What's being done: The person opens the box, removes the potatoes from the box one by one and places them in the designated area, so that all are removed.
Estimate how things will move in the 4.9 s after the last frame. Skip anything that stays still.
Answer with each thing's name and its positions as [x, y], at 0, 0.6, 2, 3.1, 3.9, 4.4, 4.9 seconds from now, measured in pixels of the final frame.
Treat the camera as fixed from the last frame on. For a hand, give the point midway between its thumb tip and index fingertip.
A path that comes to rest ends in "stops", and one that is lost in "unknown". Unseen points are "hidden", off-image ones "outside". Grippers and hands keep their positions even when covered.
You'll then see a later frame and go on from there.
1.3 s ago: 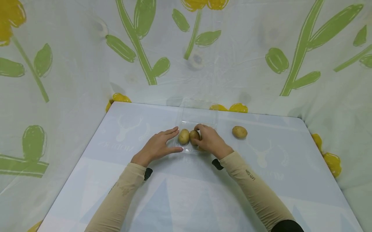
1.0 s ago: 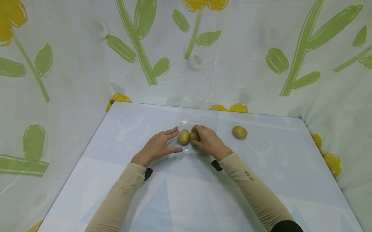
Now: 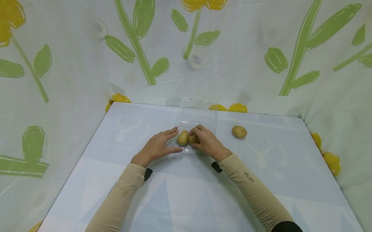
brownish oval potato: [194, 138] [194, 137] [221, 131] [235, 138] stops
right hand: [190, 141] [189, 139] [219, 129] [232, 139] stops

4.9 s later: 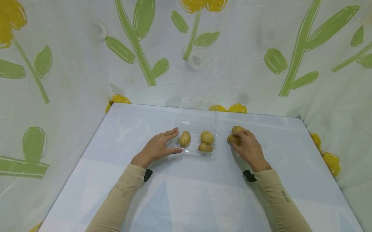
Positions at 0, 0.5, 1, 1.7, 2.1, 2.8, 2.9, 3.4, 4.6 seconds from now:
right hand: [233, 140] [230, 136] [220, 131] [203, 130] [194, 132] [185, 135] [185, 135] [184, 136] [180, 139]

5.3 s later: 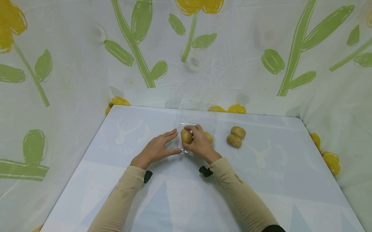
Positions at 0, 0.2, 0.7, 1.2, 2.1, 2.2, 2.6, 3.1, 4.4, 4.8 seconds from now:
yellow oval potato: [187, 136] [188, 134] [203, 131] [226, 130] [252, 134] [253, 134] [253, 135] [254, 133] [249, 140] [249, 140]
right hand: [183, 136] [184, 135] [199, 133] [223, 131] [250, 134] [250, 135] [251, 134] [251, 134] [248, 140] [248, 140]

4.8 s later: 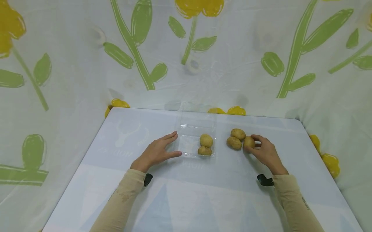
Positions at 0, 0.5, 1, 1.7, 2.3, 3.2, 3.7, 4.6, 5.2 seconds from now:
right hand: [248, 142] [251, 139] [251, 136] [246, 134] [242, 130] [229, 125] [215, 127] [200, 138] [197, 140]

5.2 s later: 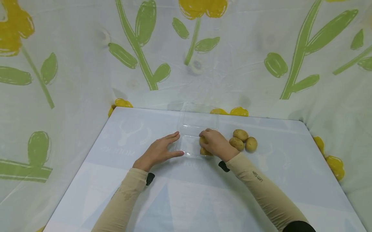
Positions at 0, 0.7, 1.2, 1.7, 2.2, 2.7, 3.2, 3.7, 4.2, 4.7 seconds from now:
pale yellow round potato: [205, 140] [202, 141] [201, 141] [201, 140] [205, 137] [229, 138] [246, 148] [247, 151] stops
right hand: [199, 141] [196, 142] [196, 141] [195, 140] [199, 137] [222, 138] [240, 147] [242, 150] stops

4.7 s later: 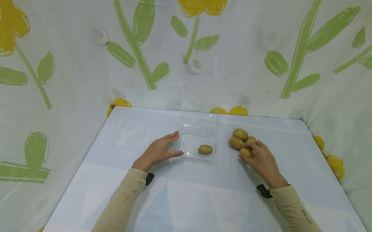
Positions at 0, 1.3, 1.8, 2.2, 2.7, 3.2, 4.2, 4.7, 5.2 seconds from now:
right hand: [242, 153] [241, 147] [240, 145] [233, 143] [222, 141] [212, 142] [199, 150] stops

